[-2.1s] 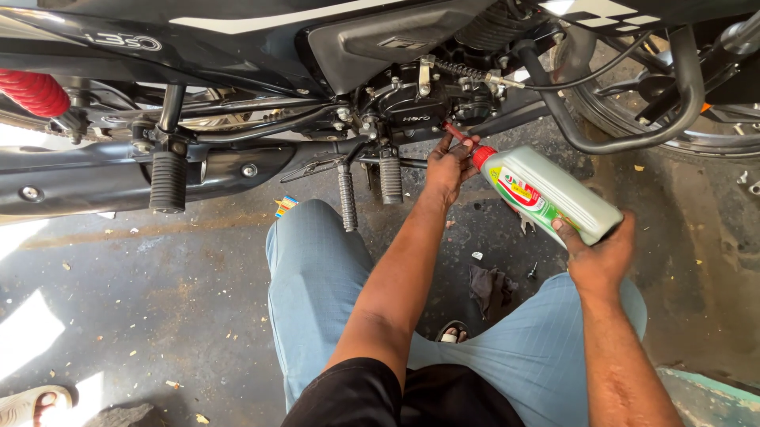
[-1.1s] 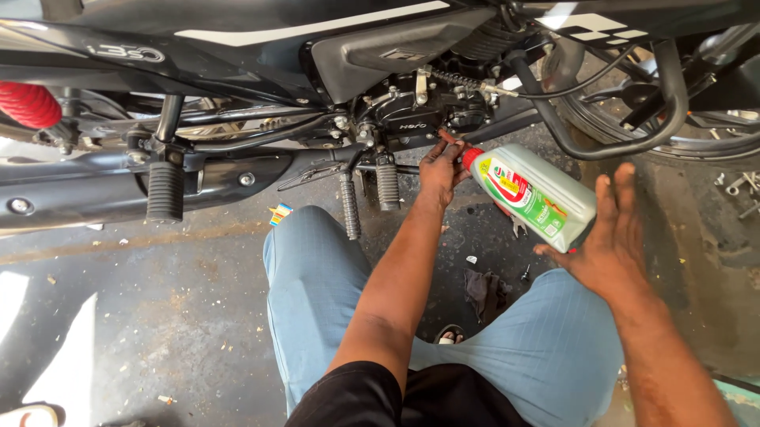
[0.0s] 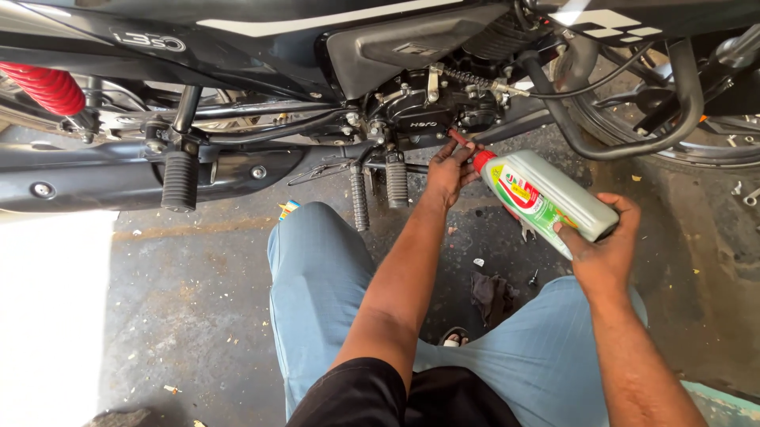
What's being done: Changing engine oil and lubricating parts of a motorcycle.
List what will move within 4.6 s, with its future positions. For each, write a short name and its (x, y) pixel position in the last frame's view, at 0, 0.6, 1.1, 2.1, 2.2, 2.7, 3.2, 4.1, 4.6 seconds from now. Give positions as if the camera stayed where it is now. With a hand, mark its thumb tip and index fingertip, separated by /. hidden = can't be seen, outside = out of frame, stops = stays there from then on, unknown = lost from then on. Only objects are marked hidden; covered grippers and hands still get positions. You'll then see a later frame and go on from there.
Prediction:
right hand: (556, 225)/(602, 195) (557, 222)/(603, 204) (561, 223)/(604, 209) (553, 242)/(611, 189) (558, 238)/(610, 192) (549, 235)/(618, 189) (555, 223)/(599, 210) (555, 227)/(593, 232) (559, 226)/(608, 215)

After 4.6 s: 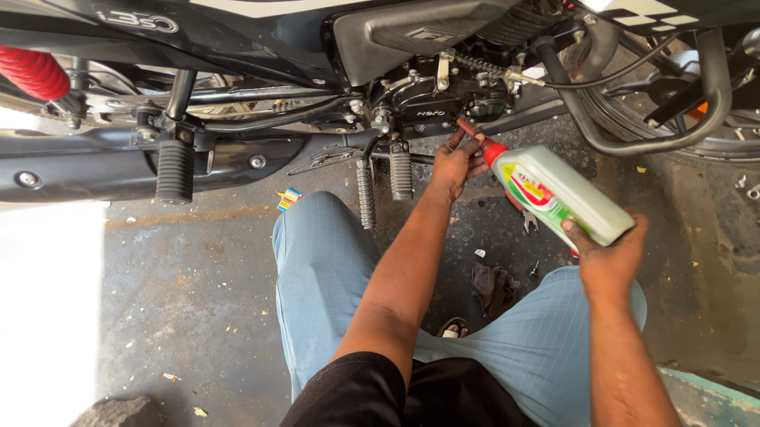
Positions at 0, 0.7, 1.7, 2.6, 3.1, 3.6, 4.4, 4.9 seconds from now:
grey Castrol oil bottle with red spout: (558, 195) (564, 186) (558, 189) (549, 194) (549, 191) (548, 194) (540, 204) (544, 203)
left hand: (480, 136)/(468, 127) (482, 131)/(475, 127) (484, 130)/(473, 127) (542, 190)/(522, 189) (542, 173)/(516, 175) (542, 177)/(514, 179) (534, 192)/(507, 185) (535, 190)/(512, 184)
right hand: (565, 222)/(617, 212) (575, 227)/(637, 189) (587, 202)/(598, 177) (575, 206)/(575, 194) (576, 203)/(580, 189) (576, 208)/(583, 190) (565, 224)/(573, 199) (568, 220)/(573, 196)

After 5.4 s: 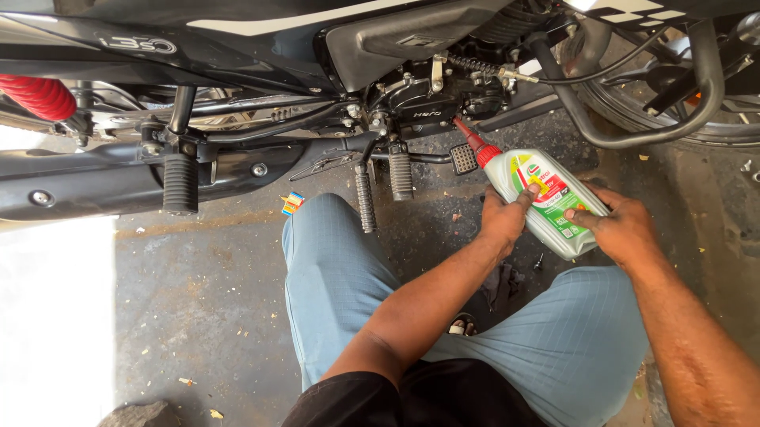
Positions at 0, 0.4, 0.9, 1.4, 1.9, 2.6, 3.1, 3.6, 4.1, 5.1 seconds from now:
grey Castrol oil bottle with red spout: (543, 198) (542, 197) (542, 197) (542, 193) (550, 189) (545, 192) (551, 194) (551, 195) (551, 194) (541, 179)
left hand: (534, 186)/(512, 179) (534, 185)/(515, 179) (534, 185)/(514, 179) (524, 169)/(505, 167) (511, 157)/(456, 134) (508, 156)/(451, 128) (511, 157)/(452, 127) (511, 157)/(453, 128) (511, 158)/(454, 129) (539, 159)/(507, 160)
right hand: (567, 215)/(578, 186) (567, 215)/(578, 185) (567, 214)/(577, 187) (564, 208)/(580, 180) (572, 204)/(589, 175) (572, 204)/(582, 176) (575, 207)/(588, 180) (576, 206)/(586, 181) (577, 204)/(586, 184) (577, 186)/(557, 193)

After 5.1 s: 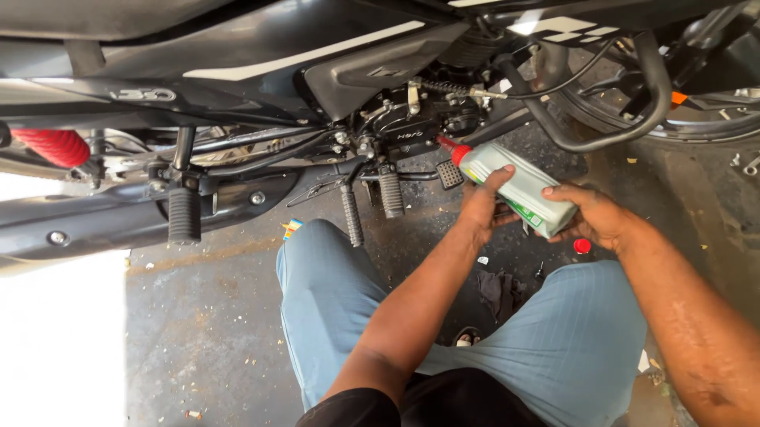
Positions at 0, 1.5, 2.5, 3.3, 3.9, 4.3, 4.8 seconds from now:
grey Castrol oil bottle with red spout: (515, 186) (520, 167) (536, 173) (539, 177) (539, 172) (545, 166) (541, 164)
left hand: (508, 167)/(484, 172) (452, 144)/(459, 139) (461, 147)/(448, 143) (464, 150)/(449, 145) (462, 148)/(448, 146) (465, 137)/(449, 145) (462, 140)/(457, 140)
right hand: (547, 189)/(533, 198) (536, 195)/(565, 153) (573, 191)/(582, 177) (572, 187)/(581, 176) (566, 190)/(590, 177) (546, 230)/(597, 144) (557, 199)/(595, 152)

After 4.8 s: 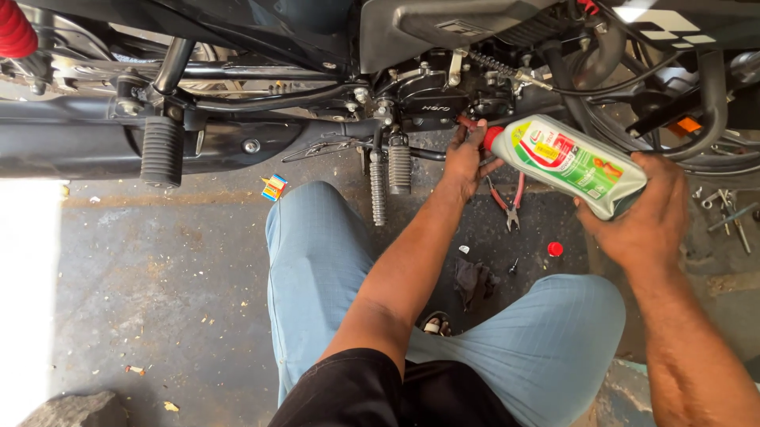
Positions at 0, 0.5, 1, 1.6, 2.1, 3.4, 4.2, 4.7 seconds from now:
grey Castrol oil bottle with red spout: (565, 164) (569, 165) (574, 164) (575, 156) (577, 160) (578, 159) (580, 150) (592, 153)
right hand: (579, 203)/(638, 162) (589, 184)/(661, 145) (584, 191)/(641, 154) (587, 186)/(638, 163) (589, 189)/(637, 169) (570, 217)/(662, 136) (591, 189)/(652, 137) (598, 186)/(659, 136)

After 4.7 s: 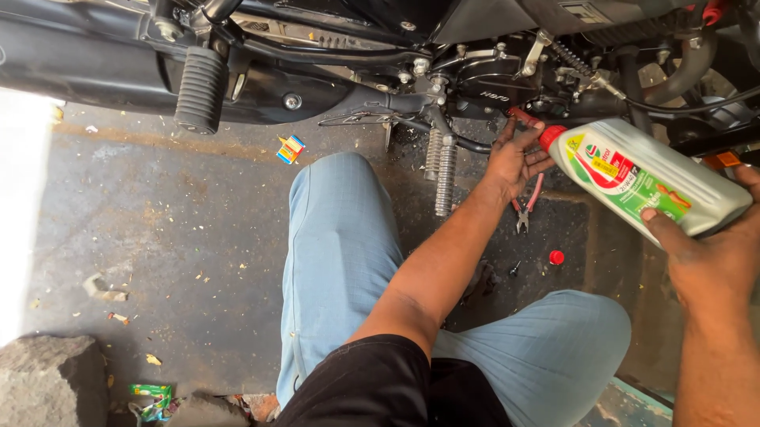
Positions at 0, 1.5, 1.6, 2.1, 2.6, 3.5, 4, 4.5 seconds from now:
grey Castrol oil bottle with red spout: (641, 179) (615, 205) (616, 206) (616, 204) (619, 202) (627, 191) (637, 180) (639, 177)
right hand: (648, 216)/(728, 177) (640, 236)/(660, 223) (644, 238)/(660, 225) (662, 230)/(656, 217) (669, 228)/(654, 214) (686, 212)/(663, 197) (713, 197)/(673, 188) (714, 193)/(679, 186)

